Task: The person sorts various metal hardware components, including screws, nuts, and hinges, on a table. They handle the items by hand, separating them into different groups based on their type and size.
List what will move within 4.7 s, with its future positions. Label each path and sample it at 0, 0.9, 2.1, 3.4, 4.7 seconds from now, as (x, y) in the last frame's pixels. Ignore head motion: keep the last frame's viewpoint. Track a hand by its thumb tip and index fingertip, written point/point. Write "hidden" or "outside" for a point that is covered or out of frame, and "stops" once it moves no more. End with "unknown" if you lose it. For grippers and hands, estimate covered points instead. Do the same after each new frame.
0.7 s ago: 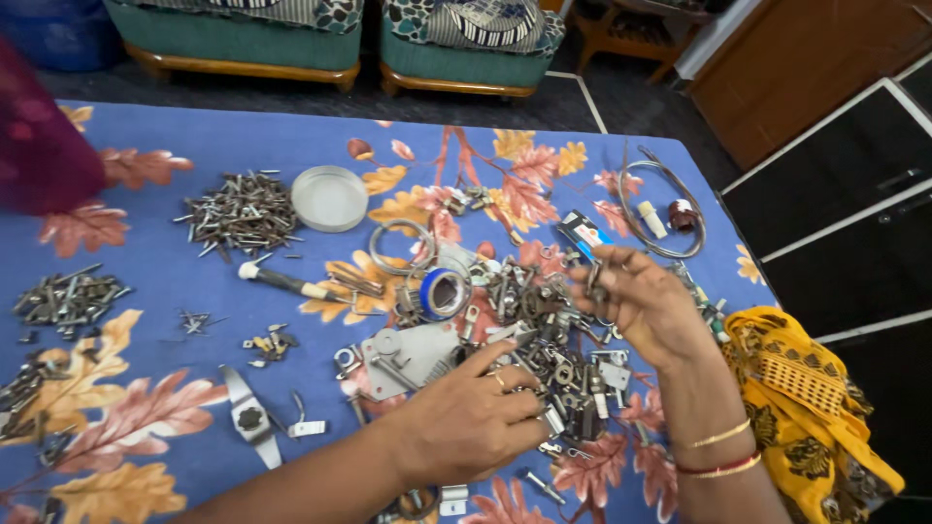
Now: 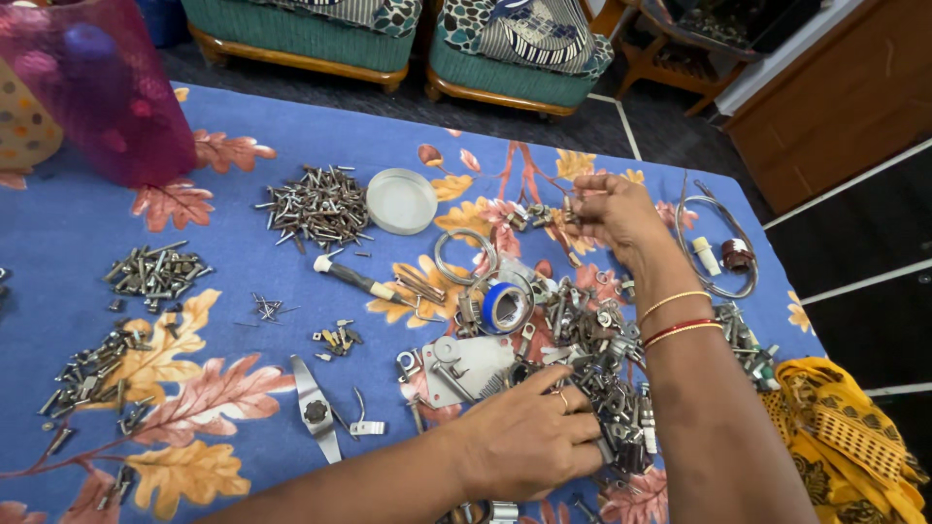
short silver bolt: hidden hidden hidden (640, 357) (714, 355)
left hand: (570, 469)/(573, 461) (566, 462)/(575, 450) (652, 462)/(624, 436) (589, 385)/(605, 357) (585, 385)/(595, 360)
right hand: (581, 202)/(578, 184) (722, 342)/(711, 319) (676, 357)/(679, 345) (647, 374)/(658, 364) (738, 333)/(717, 338)

